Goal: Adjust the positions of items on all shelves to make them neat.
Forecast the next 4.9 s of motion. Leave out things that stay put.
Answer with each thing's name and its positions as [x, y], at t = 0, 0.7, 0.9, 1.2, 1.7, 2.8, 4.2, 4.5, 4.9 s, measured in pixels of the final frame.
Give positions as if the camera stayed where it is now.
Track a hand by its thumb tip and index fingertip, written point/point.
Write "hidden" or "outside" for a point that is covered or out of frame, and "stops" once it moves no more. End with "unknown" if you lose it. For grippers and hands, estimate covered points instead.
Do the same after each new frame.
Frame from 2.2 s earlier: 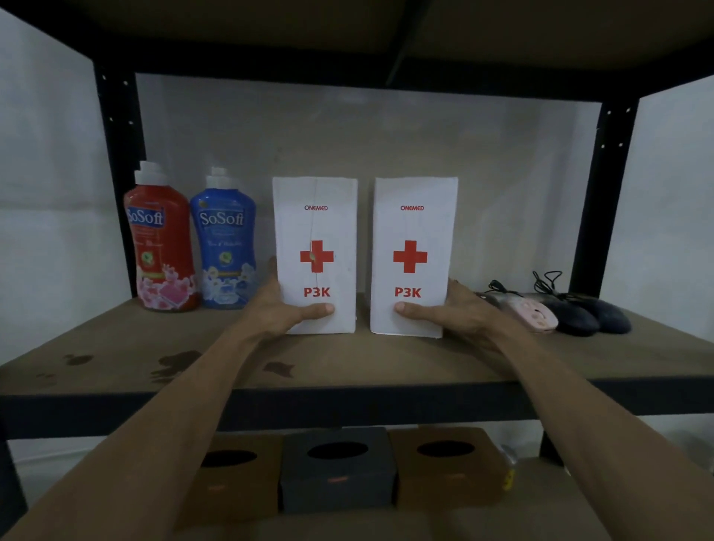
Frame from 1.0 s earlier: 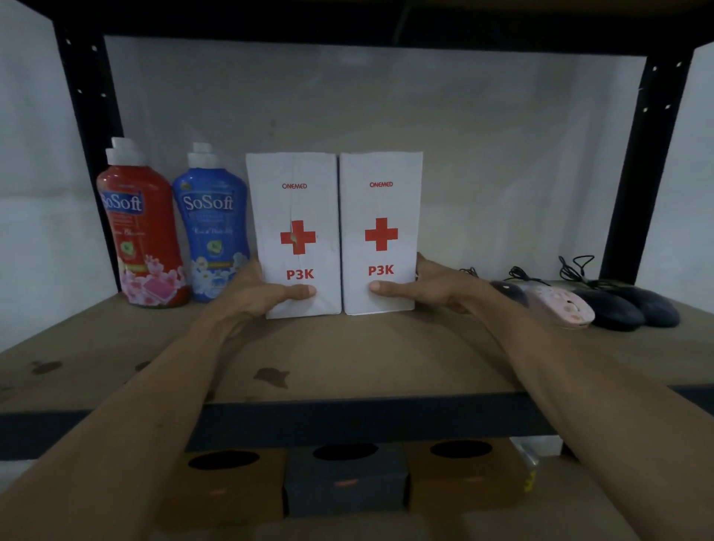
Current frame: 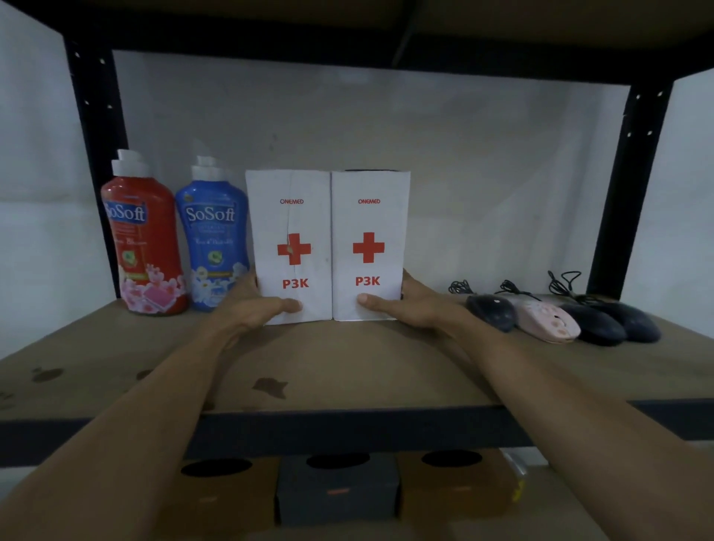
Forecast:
dark gray computer mouse: [491, 311] [506, 315] [498, 313] [455, 306] [422, 297] [417, 295] stops
pink computer mouse: [547, 320] [547, 320] [547, 320] [547, 320] [547, 320] [484, 308] [450, 295] stops
black computer mouse: [592, 325] [592, 325] [592, 325] [592, 325] [592, 325] [592, 325] [534, 317] [485, 300] [476, 297]
left hand: [299, 307]/[278, 278] [494, 400]/[440, 371] [489, 412]/[444, 379] [491, 410]/[448, 375] [492, 418]/[452, 378] [490, 419]/[449, 378] [517, 422]/[477, 382] stops
right hand: [355, 298]/[374, 270] [510, 305]/[501, 274] [496, 325]/[492, 307] [457, 317]/[458, 301] [421, 310]/[419, 284] [478, 321]/[482, 301] [546, 335]/[542, 316] [490, 316]/[491, 294] [472, 310]/[479, 288]

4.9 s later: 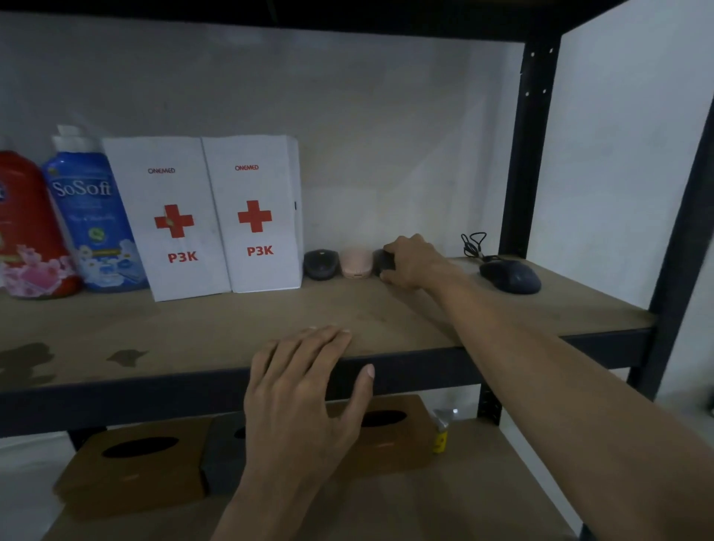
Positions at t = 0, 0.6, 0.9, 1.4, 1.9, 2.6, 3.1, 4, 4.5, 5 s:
dark blue computer mouse: [511, 277] [482, 272] [437, 266] [420, 262] [423, 263] [423, 263] hidden hidden hidden hidden
left hand: [371, 372]/[345, 338] [369, 370]/[344, 340] [371, 372]/[345, 341] [375, 368]/[349, 341] [319, 336]/[309, 305] outside outside outside outside outside
right hand: [379, 275]/[390, 254] [477, 285]/[485, 263] [429, 277]/[443, 261] [418, 267]/[424, 249] [320, 311]/[318, 277] outside outside outside outside outside

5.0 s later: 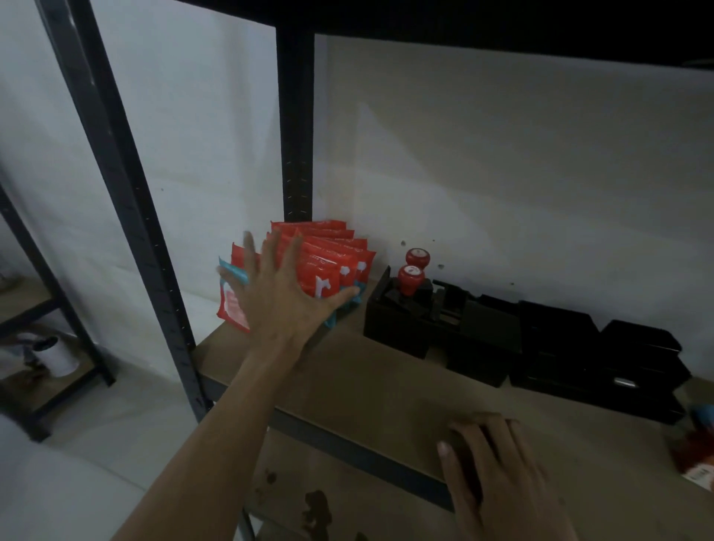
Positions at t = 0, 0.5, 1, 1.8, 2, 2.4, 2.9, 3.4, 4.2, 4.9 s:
red and teal wet wipes pack: [257, 307] [273, 317] [267, 313] [276, 316] stops
red and teal wet wipes pack: [310, 226] [310, 226] [310, 226] [320, 227] [322, 226] [320, 231] [326, 231] [336, 228] [342, 232] [331, 228]
left hand: [351, 285]/[296, 238] [298, 232]/[252, 219] [240, 257]/[236, 272] [320, 209]/[272, 219] [326, 223]/[288, 228] [323, 229]/[288, 230] [315, 227]/[292, 220] [384, 255]/[350, 220] [362, 262]/[356, 230] [409, 450]/[403, 405]
right hand: [444, 445]/[450, 443] [444, 436]/[447, 443] [447, 443]/[451, 447] [444, 428]/[446, 447] [446, 426]/[444, 440] [446, 445]/[451, 440] [444, 434]/[446, 435] [446, 431]/[450, 438] [446, 437]/[449, 434] [448, 442]/[454, 428]

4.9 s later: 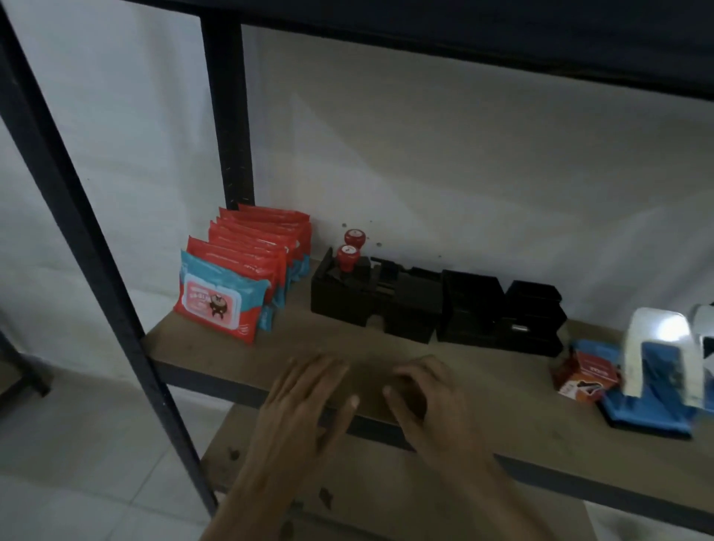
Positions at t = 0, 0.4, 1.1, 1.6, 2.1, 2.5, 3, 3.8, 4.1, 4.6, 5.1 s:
black desk organizer with tape dispenser: [377, 297] [378, 296] [368, 280] [367, 276] [360, 278] stops
red-handled stamp: [348, 258] [348, 258] [348, 258] [348, 258] [328, 236] [332, 239] [334, 263] [331, 242] stops
red-handled stamp: [355, 239] [355, 239] [355, 239] [355, 239] [355, 239] [355, 239] [335, 224] stops
left hand: [352, 399]/[346, 365] [352, 412]/[350, 377] [353, 413]/[349, 380] [354, 412]/[352, 379] [356, 412]/[352, 381] [356, 411]/[352, 381] [355, 412]/[352, 381] [354, 410]/[351, 382] [353, 410]/[349, 381] [350, 410]/[348, 381] [351, 414]/[343, 386]
right hand: [385, 390]/[391, 379] [419, 330]/[418, 293] [392, 294]/[398, 267] [372, 278]/[393, 259] [325, 245]/[323, 233] [316, 242]/[324, 222] [333, 227]/[339, 216] [325, 257]/[322, 244] [330, 242]/[330, 224] [458, 284]/[467, 252] [464, 327]/[466, 318]

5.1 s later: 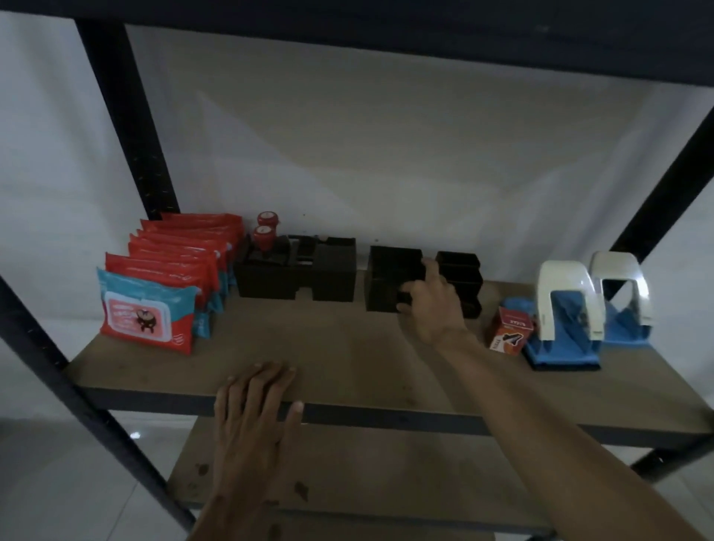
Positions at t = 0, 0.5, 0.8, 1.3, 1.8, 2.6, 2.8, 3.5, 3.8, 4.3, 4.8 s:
black tiered desk organizer: [423, 281] [410, 278] stops
small red box: [509, 331] [509, 331] [509, 331] [509, 331] [509, 331] [509, 332] [498, 317] [476, 288] stops
left hand: [295, 401]/[288, 376] [294, 403]/[285, 374] [327, 409]/[313, 379] [397, 429]/[387, 386] [399, 435]/[387, 385] [458, 440]/[440, 390] [459, 438]/[442, 389] [459, 439]/[442, 391] [498, 445]/[459, 393] [593, 393]/[557, 349] [563, 355]/[542, 286]
right hand: [401, 303]/[403, 294] [384, 294]/[388, 289] [408, 309]/[413, 270] [460, 297]/[456, 269] [454, 280]/[450, 275] [514, 336]/[506, 306] [510, 317]/[507, 300] [495, 293]/[489, 256] [634, 392]/[632, 385] [635, 400]/[628, 396] [634, 399]/[630, 396]

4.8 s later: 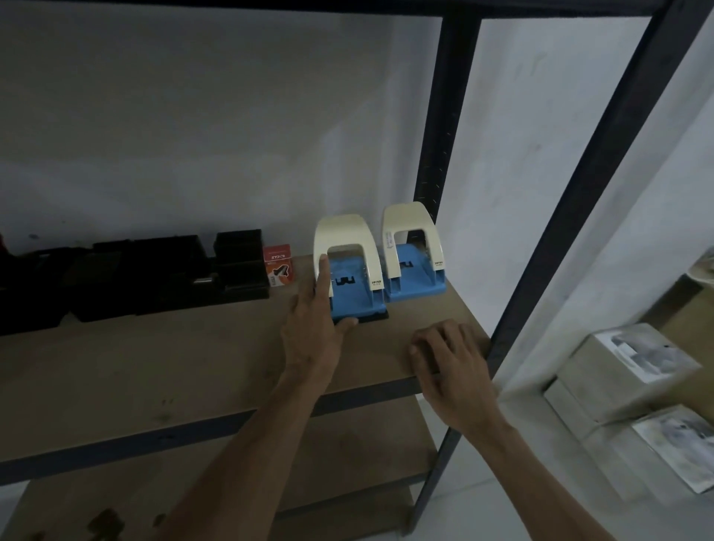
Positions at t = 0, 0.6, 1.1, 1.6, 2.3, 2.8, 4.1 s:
blue and cream hole punch: [349, 270] [328, 254] [327, 252] [323, 259] stops
blue and cream hole punch: [413, 252] [413, 252] [413, 252] [411, 251] [384, 246] [377, 265] [377, 265]
left hand: [359, 319]/[319, 254] [331, 300]/[298, 238] [325, 308]/[295, 251] [323, 404]/[321, 366] [320, 408]/[323, 373] [314, 406]/[322, 387] unknown
right hand: [417, 348]/[421, 345] [415, 349]/[419, 344] [416, 348]/[421, 345] [399, 302]/[438, 263] [373, 287]/[405, 244] [334, 349]/[372, 300] unknown

